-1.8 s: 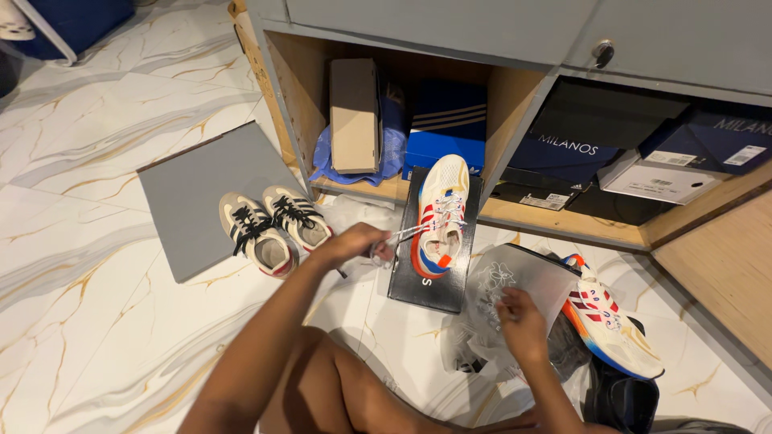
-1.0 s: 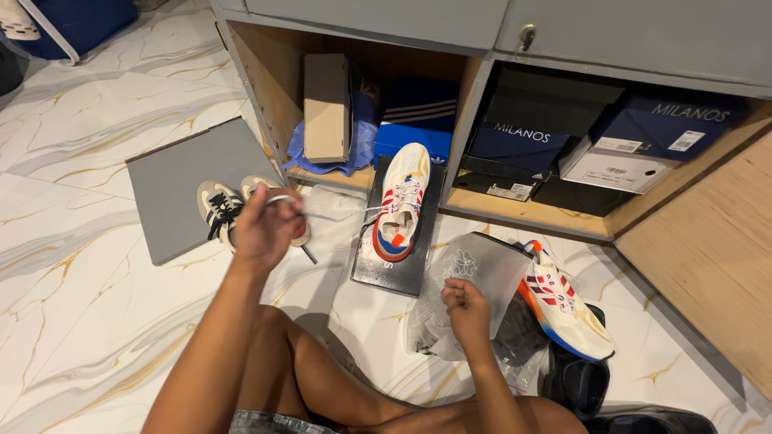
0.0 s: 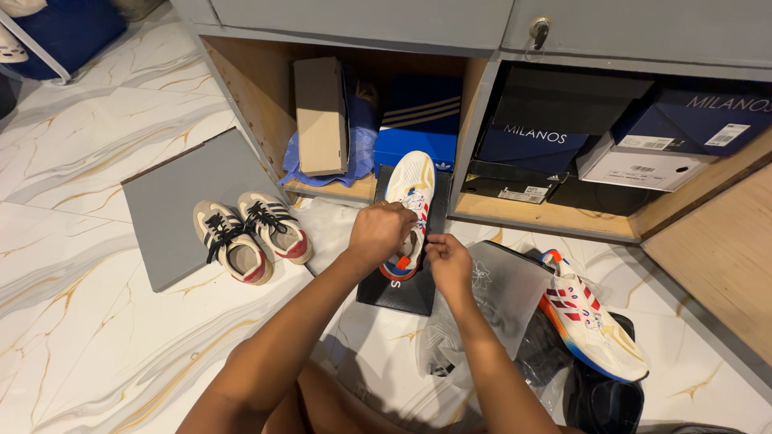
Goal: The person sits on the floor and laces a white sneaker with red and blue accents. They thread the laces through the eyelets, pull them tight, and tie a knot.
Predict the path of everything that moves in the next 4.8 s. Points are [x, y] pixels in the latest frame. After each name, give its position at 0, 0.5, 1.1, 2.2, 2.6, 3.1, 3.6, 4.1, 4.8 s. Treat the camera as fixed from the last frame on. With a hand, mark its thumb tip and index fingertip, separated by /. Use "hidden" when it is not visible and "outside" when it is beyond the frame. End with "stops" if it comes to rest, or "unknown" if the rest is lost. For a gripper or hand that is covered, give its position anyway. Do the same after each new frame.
white shoelace: [415, 209] [418, 212] [418, 213] [418, 219] [426, 224] [409, 216] [396, 212] [410, 215] [407, 214]
left hand: [413, 224]/[410, 221] [410, 223]/[403, 223] [411, 226]/[406, 226] [403, 252]/[405, 201] [395, 245]/[384, 212] [393, 253]/[390, 219] [374, 237]/[374, 221] [387, 236]/[377, 230] [386, 238]/[359, 239]
right hand: [430, 248]/[429, 239] [427, 242]/[425, 232] [426, 240]/[423, 230] [442, 237]/[443, 236] [593, 287]/[601, 277] [412, 250]/[436, 221] [424, 240]/[427, 218] [437, 245]/[453, 249] [424, 241]/[460, 248]

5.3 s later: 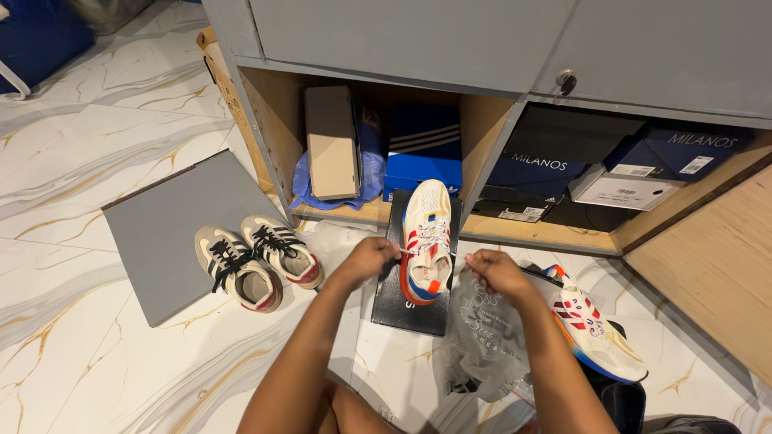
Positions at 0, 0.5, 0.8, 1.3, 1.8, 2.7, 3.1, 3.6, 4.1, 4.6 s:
left hand: [400, 245]/[399, 258] [446, 235]/[451, 232] [440, 217]/[448, 204] [428, 219]/[437, 201] [424, 230]/[426, 224] [421, 256]/[422, 245] [408, 242]/[406, 244] [416, 227]/[426, 233] [429, 236]/[434, 227] [425, 230]/[421, 218]
right hand: [465, 256]/[467, 269] [440, 207]/[441, 204] [449, 234]/[451, 221] [439, 236]/[442, 223] [451, 241]/[451, 233] [437, 259]/[448, 256] [451, 248]/[455, 250] [449, 232]/[444, 238] [435, 233]/[431, 222] [432, 240]/[434, 234]

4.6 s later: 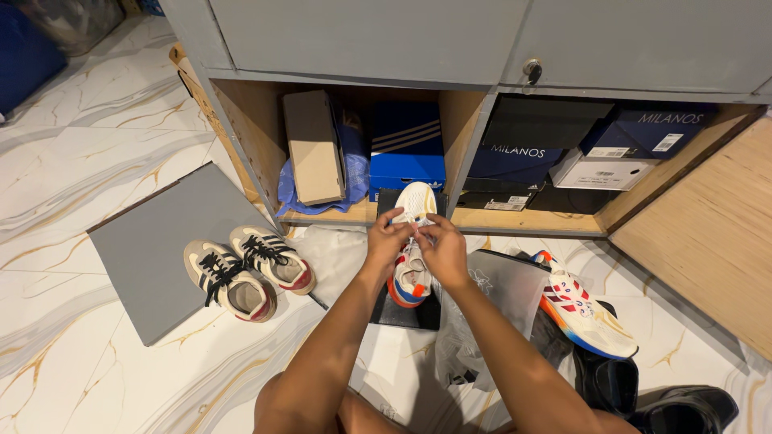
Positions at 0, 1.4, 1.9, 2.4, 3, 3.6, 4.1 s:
white sneaker with red and blue accents: [411, 246] [411, 246] [414, 241] [309, 248] [188, 320] stops
white sneaker with red and blue accents: [581, 312] [581, 312] [581, 312] [581, 312] [570, 299] [601, 202] [403, 222]
white shoelace: [414, 233] [417, 246] [417, 247] [294, 260] [181, 318] stops
left hand: [412, 227]/[407, 216] [398, 238]/[396, 239] [418, 280]/[397, 270] [299, 295]/[302, 289] [190, 341]/[170, 337] [364, 255]/[362, 235] [403, 262]/[382, 234]
right hand: [418, 236]/[420, 230] [447, 257]/[443, 255] [425, 276]/[442, 254] [431, 287]/[432, 268] [563, 313]/[574, 271] [577, 229]/[565, 222] [420, 257]/[413, 249]

